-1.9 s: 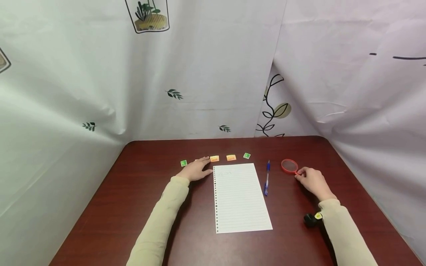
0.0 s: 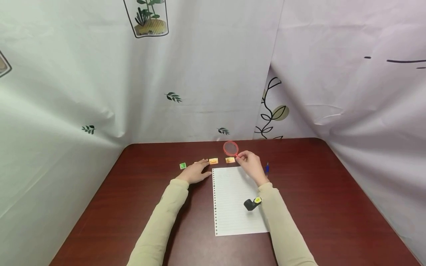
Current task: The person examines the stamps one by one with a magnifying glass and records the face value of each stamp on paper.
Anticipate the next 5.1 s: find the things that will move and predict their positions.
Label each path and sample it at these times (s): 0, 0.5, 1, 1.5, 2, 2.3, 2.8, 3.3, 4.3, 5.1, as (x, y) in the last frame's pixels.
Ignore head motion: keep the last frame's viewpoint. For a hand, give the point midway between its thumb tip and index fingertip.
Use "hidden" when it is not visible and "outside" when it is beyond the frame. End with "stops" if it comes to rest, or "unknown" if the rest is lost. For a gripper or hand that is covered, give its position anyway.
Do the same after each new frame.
red magnifying glass: (232, 150) (221, 157) (218, 160) (218, 160) (224, 155) (231, 153) (249, 150) (270, 152) (289, 166) (290, 169)
right hand: (235, 159) (224, 165) (221, 168) (221, 168) (227, 164) (234, 162) (253, 159) (275, 162) (295, 175) (296, 179)

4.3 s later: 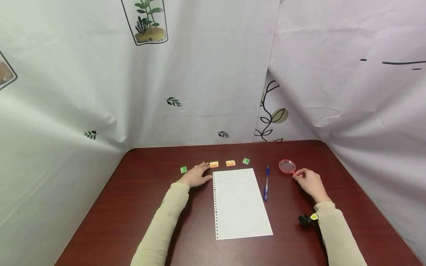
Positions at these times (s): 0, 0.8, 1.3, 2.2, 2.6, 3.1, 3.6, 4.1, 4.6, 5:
blue ballpoint pen: (267, 183) (267, 183) (267, 183) (267, 183) (267, 183) (266, 183) (260, 182) (250, 179) (246, 178) (245, 170)
right hand: (295, 177) (296, 181) (295, 175) (273, 173) (269, 173) (266, 173) (264, 174) (261, 175) (258, 178) (256, 176)

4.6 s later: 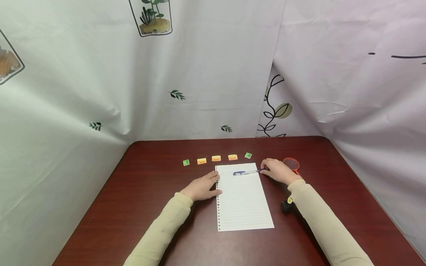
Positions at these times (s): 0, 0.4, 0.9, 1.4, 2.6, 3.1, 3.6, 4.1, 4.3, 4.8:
blue ballpoint pen: (248, 172) (247, 165) (253, 156) (259, 153) (263, 160) (255, 162) stops
right hand: (260, 173) (258, 171) (255, 167) (257, 165) (250, 165) (242, 168) stops

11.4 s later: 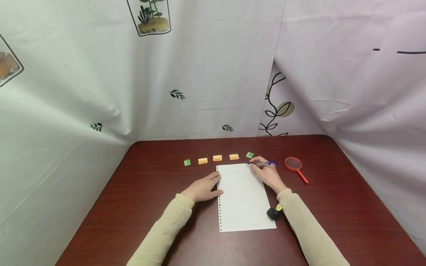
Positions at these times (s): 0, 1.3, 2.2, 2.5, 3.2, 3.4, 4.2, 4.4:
blue ballpoint pen: (262, 163) (276, 174) (273, 179) stops
right hand: (248, 165) (265, 169) (267, 173) (267, 173) (267, 174) (268, 174) (278, 168) (286, 165)

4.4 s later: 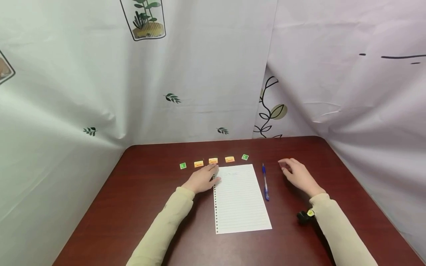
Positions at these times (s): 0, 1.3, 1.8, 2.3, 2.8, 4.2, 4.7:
red magnifying glass: (289, 165) (289, 165) (288, 166) (284, 166) (273, 153) (236, 152) (235, 156)
left hand: (216, 174) (228, 164) stops
right hand: (280, 166) (294, 177) (293, 178) (293, 177) (281, 164) (242, 161) (241, 165)

